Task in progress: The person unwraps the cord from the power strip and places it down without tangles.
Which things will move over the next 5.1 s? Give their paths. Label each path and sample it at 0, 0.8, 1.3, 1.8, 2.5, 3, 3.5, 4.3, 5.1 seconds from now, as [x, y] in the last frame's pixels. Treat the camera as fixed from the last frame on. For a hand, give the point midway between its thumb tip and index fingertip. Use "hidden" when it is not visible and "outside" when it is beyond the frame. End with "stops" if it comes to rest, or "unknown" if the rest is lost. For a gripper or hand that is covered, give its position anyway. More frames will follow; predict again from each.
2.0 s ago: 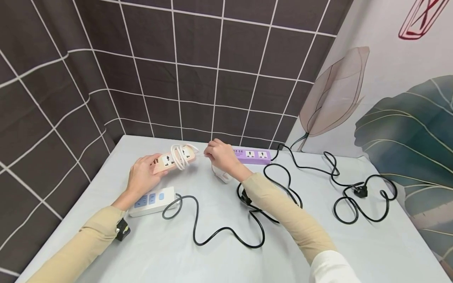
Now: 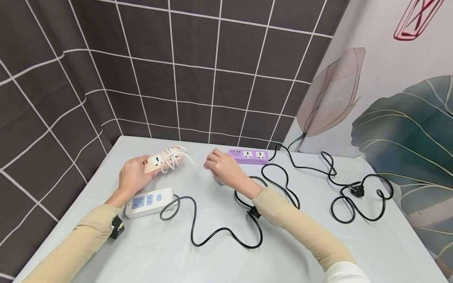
right hand: [210, 165] [211, 168] [207, 163] [190, 153] [194, 163] [194, 160] [194, 155] [198, 147] [202, 149]

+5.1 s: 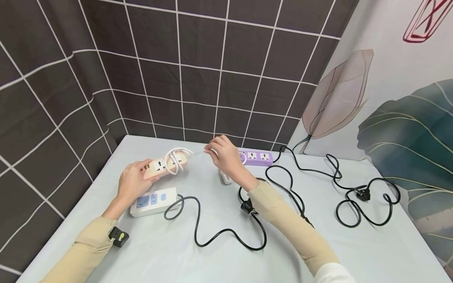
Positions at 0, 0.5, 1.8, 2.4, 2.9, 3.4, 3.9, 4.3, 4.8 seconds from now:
pink power strip with white cord: [164, 165] [160, 161] [167, 156] [168, 160] [167, 164] [164, 164] [158, 159] [159, 158] [163, 157]
right hand: [207, 150] [207, 162] [196, 160] [201, 158] [205, 152] [212, 148] [211, 157] [202, 162] [198, 158]

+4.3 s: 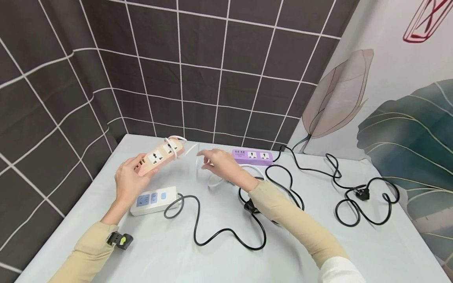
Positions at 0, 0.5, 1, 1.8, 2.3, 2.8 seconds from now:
pink power strip with white cord: [159, 156] [164, 156] [166, 156] [156, 158] [152, 152] [150, 158]
right hand: [202, 161] [198, 157] [205, 151] [215, 147] [216, 153] [228, 141]

